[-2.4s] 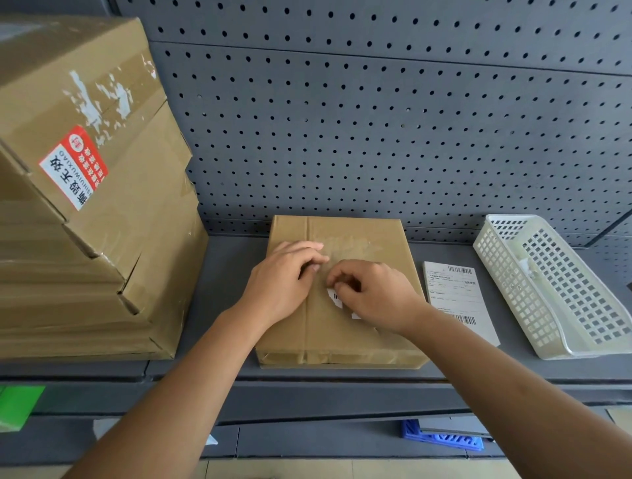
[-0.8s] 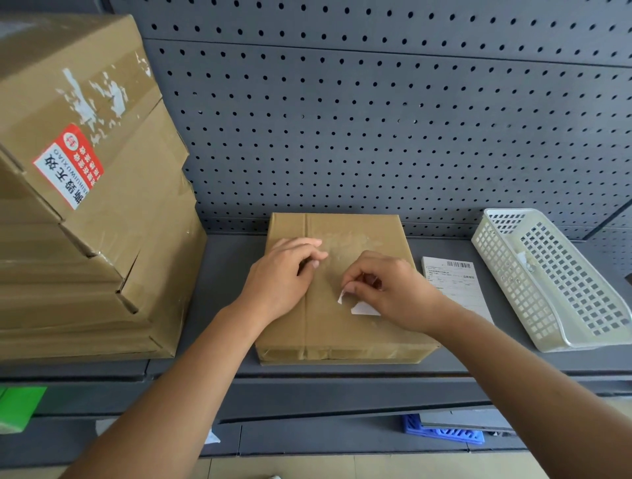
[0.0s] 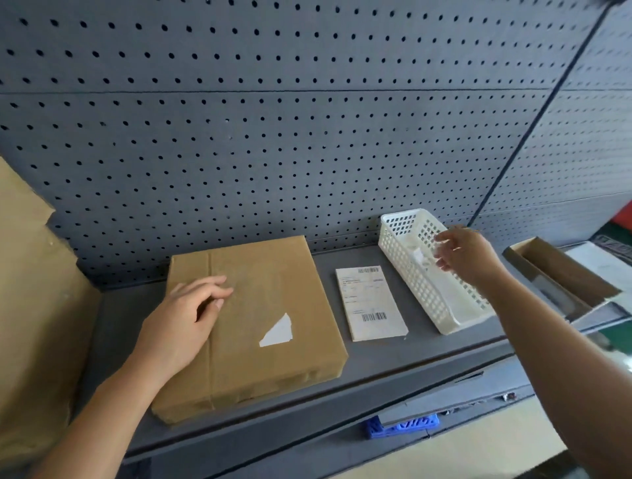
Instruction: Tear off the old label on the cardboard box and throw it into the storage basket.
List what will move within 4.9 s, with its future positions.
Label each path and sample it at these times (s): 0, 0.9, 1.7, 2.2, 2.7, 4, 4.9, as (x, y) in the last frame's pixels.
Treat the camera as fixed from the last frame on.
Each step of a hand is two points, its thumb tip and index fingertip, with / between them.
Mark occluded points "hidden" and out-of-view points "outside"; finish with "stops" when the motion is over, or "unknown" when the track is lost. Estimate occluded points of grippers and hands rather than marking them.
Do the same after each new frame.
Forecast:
right hand: (444, 249)/(439, 243) (433, 264)/(433, 263) (301, 304)/(287, 311) (301, 309)/(292, 319) (300, 309)/(290, 319) (300, 310)/(292, 321) (311, 330)/(303, 327)

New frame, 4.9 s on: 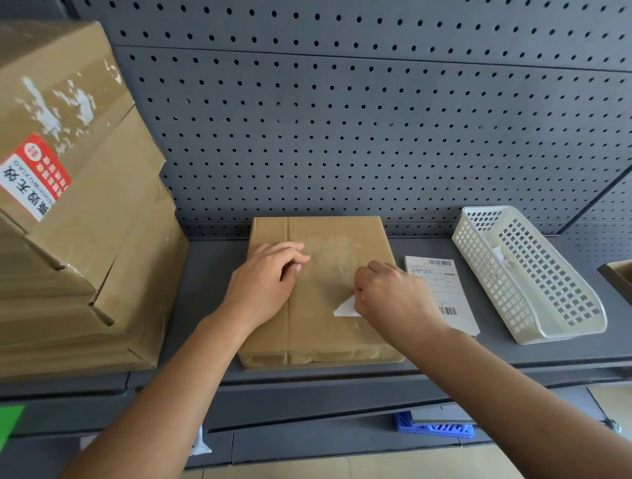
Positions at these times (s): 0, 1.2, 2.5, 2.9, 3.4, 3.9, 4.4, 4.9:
right hand: (379, 310)/(375, 305) (373, 291)/(371, 299) (512, 271)/(510, 269) (512, 263)/(513, 271) (480, 232)/(466, 229) (368, 290)/(355, 296) (366, 293)/(354, 300) (366, 295)/(355, 304)

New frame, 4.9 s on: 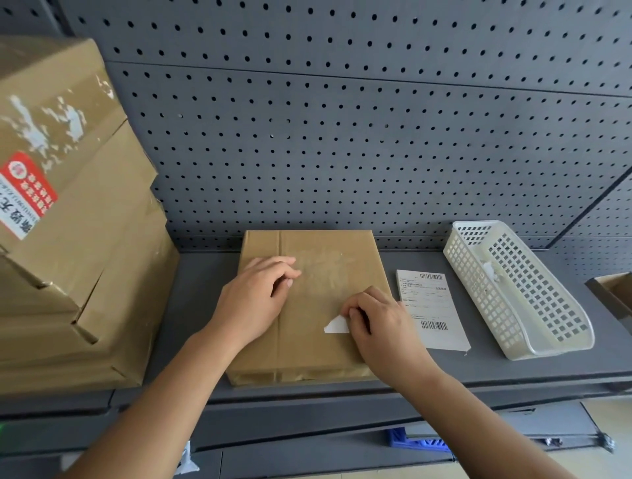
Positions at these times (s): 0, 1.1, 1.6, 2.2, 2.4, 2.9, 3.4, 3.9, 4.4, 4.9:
right hand: (357, 310)/(346, 319) (359, 311)/(347, 321) (358, 306)/(347, 316) (360, 307)/(346, 316) (358, 313)/(344, 323) (360, 308)/(347, 316) (352, 312)/(345, 316) (339, 310)/(345, 308) (354, 304)/(352, 306) (348, 315)/(342, 320)

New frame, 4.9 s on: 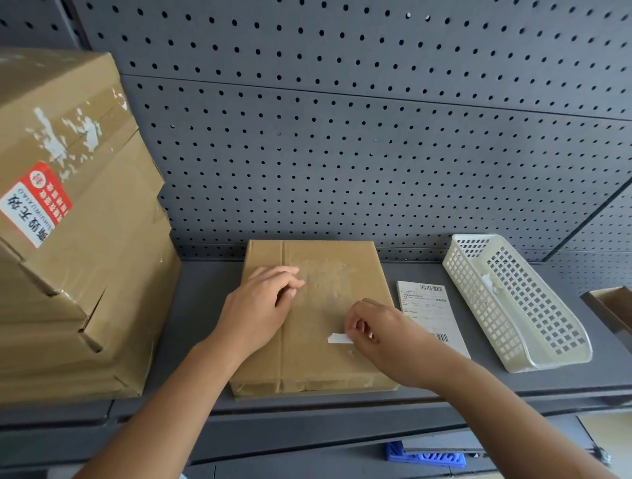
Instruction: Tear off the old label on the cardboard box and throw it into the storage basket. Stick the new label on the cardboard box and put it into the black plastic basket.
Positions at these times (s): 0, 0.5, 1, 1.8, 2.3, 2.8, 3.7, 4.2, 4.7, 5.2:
triangular white old label scrap: (341, 339) (353, 328) (495, 276) hidden hidden hidden hidden hidden hidden hidden
new white barcode shipping label: (432, 313) (432, 313) (432, 313) (432, 313) (432, 313) (430, 309) (459, 286) (455, 298) (465, 330) (466, 324)
left hand: (290, 286)/(303, 283) (290, 286)/(304, 283) (292, 290)/(303, 285) (295, 289)/(307, 286) (295, 288)/(308, 285) (295, 288)/(308, 283) (455, 306)/(448, 314) (447, 279)/(455, 278) (456, 291)/(464, 292) (441, 271)/(444, 281)
right hand: (352, 326)/(346, 331) (364, 317)/(362, 322) (497, 269)/(504, 274) (501, 288)/(500, 303) (508, 275)/(495, 270) (408, 347)/(415, 321) (483, 308)/(472, 306) (475, 335)/(459, 329) (470, 287)/(466, 270) (478, 285)/(469, 273)

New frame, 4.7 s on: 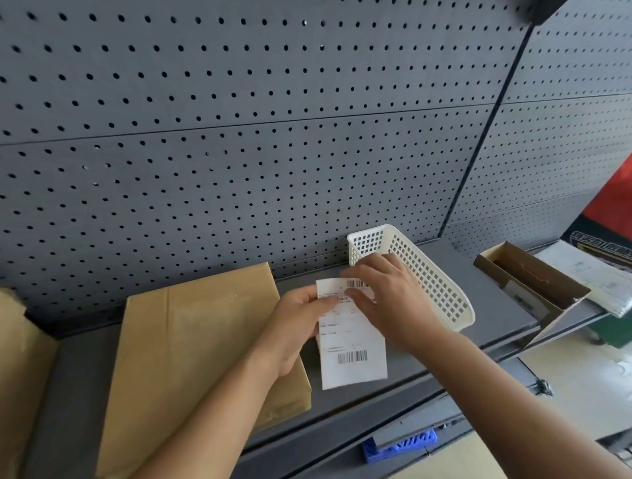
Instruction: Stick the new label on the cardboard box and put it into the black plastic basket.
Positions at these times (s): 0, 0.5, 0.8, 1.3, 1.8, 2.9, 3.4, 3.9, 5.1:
new white barcode shipping label: (351, 332) (350, 326) (345, 332) (346, 338) (336, 334) (393, 244) (360, 269) (305, 301) (211, 332)
curled white label backing sheet: hidden hidden hidden hidden hidden (352, 303) (340, 294) stops
left hand: (336, 296)/(345, 294) (319, 281)/(326, 288) (323, 282)/(331, 289) (321, 285)/(330, 296) (324, 287)/(328, 301) (310, 306)/(314, 309) (310, 279)/(308, 285) (283, 287)/(284, 284) (165, 328)/(169, 327)
right hand: (347, 289)/(344, 272) (354, 285)/(343, 275) (339, 291)/(329, 280) (339, 293)/(338, 290) (357, 283)/(350, 280) (448, 189)/(439, 180) (395, 213)/(382, 199) (310, 241)/(291, 228) (231, 304)/(236, 292)

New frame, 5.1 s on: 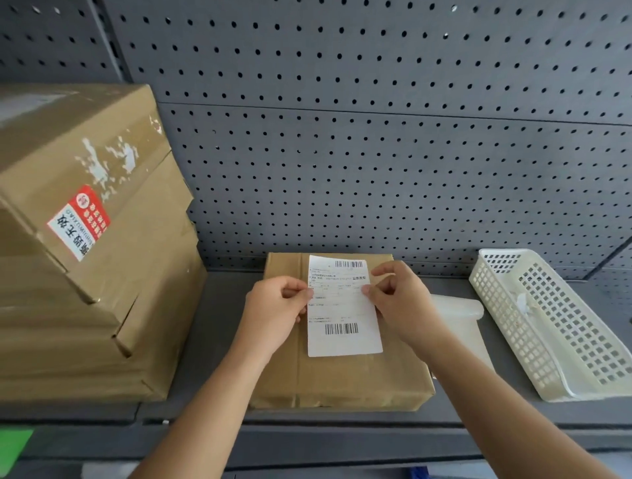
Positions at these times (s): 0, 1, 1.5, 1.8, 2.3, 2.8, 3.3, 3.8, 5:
left hand: (309, 289)/(312, 289) (316, 288)/(317, 262) (334, 297)/(328, 265) (322, 295)/(314, 263) (339, 329)/(332, 288) (320, 330)/(313, 285) (334, 363)/(328, 333) (297, 365)/(290, 336) (296, 329)/(287, 311)
right hand: (365, 285)/(372, 276) (366, 291)/(369, 289) (343, 297)/(340, 272) (359, 298)/(360, 270) (341, 327)/(336, 290) (371, 325)/(371, 290) (343, 375)/(341, 338) (377, 375)/(380, 324) (385, 336)/(392, 317)

